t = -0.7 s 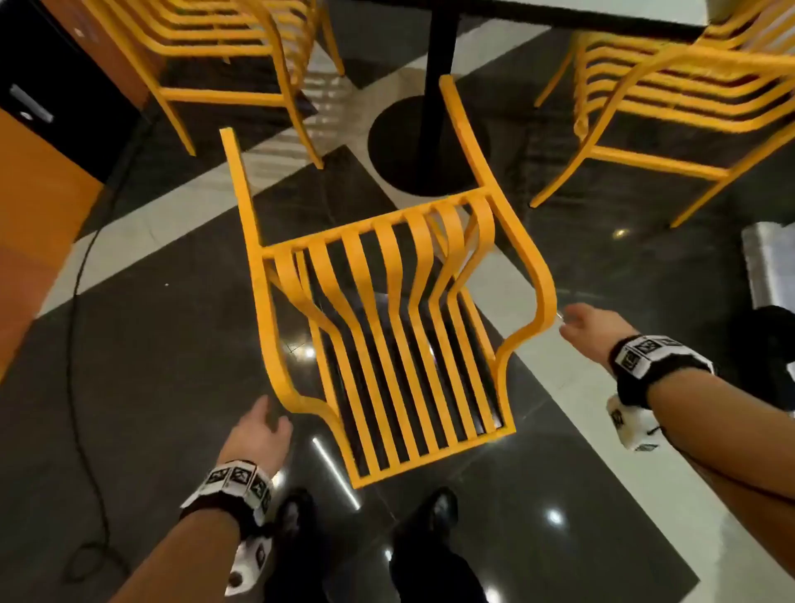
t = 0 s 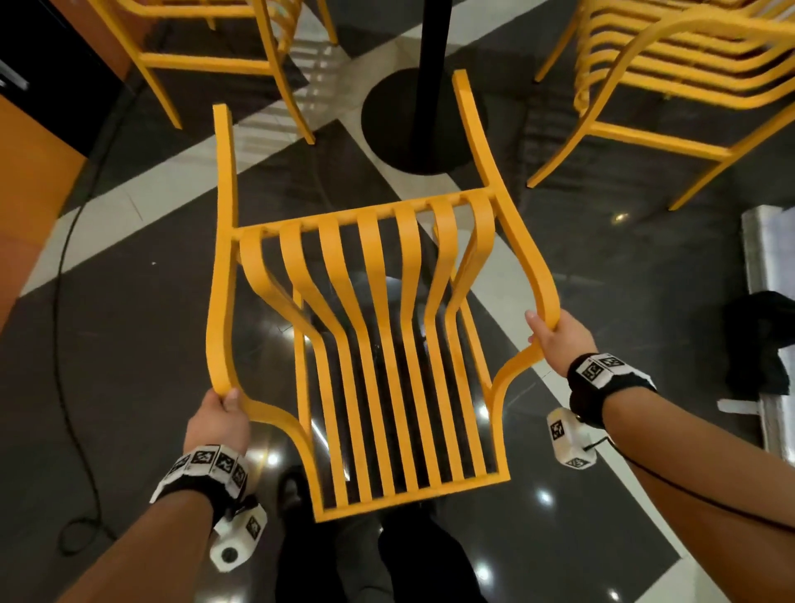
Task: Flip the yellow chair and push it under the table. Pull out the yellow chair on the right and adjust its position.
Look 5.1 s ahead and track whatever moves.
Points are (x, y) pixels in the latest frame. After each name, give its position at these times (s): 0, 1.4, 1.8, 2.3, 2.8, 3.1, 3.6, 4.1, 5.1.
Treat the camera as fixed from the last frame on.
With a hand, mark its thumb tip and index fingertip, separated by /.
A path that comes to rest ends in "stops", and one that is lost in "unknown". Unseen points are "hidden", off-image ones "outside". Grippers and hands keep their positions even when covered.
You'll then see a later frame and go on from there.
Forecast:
yellow slatted armchair: (383, 326) (380, 320) (380, 288) (338, 237) (385, 137) (386, 120) (389, 88) (398, 62) outside
left hand: (229, 389)/(232, 405) (244, 498)/(233, 499) (236, 440)/(232, 440) (183, 295)/(187, 325) (224, 154)/(228, 157) (230, 127)/(237, 136) (259, 51)/(264, 68) (282, 5)/(288, 16) unknown
right hand: (528, 310)/(533, 329) (566, 194)/(599, 214) unknown

